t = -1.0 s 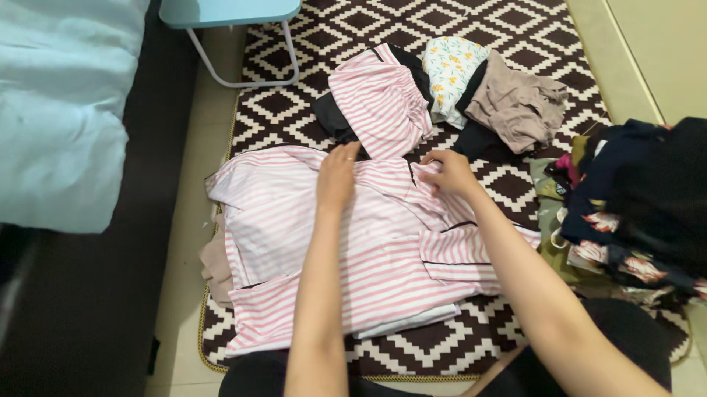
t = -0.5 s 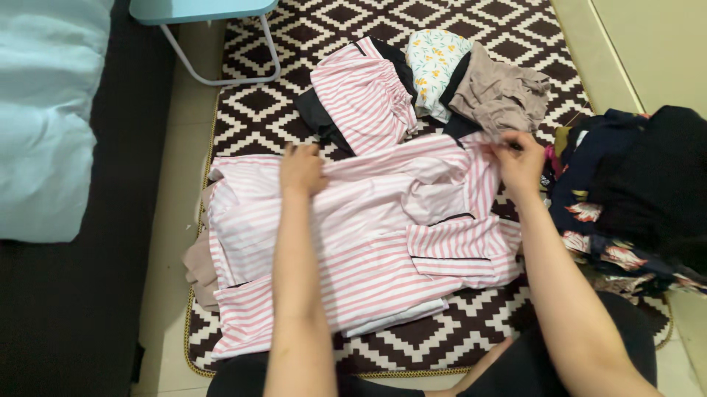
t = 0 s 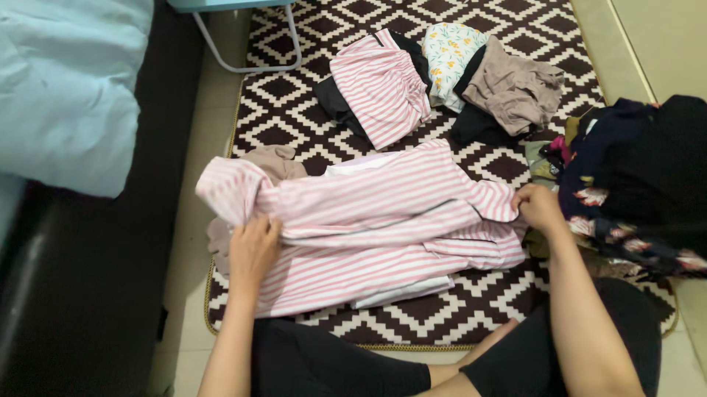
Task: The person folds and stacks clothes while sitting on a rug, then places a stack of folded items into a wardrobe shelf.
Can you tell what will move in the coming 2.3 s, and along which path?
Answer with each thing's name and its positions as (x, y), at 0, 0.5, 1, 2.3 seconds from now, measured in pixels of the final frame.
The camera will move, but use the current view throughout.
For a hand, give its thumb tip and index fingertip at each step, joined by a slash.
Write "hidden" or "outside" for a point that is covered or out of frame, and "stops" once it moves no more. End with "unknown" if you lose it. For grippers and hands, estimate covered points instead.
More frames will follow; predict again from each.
left hand: (272, 234)/(273, 224) (273, 220)/(266, 206) (270, 205)/(260, 188) (257, 222)/(253, 215)
right hand: (526, 204)/(515, 206) (453, 142)/(462, 149) (471, 118)/(460, 126) (443, 155)/(444, 151)

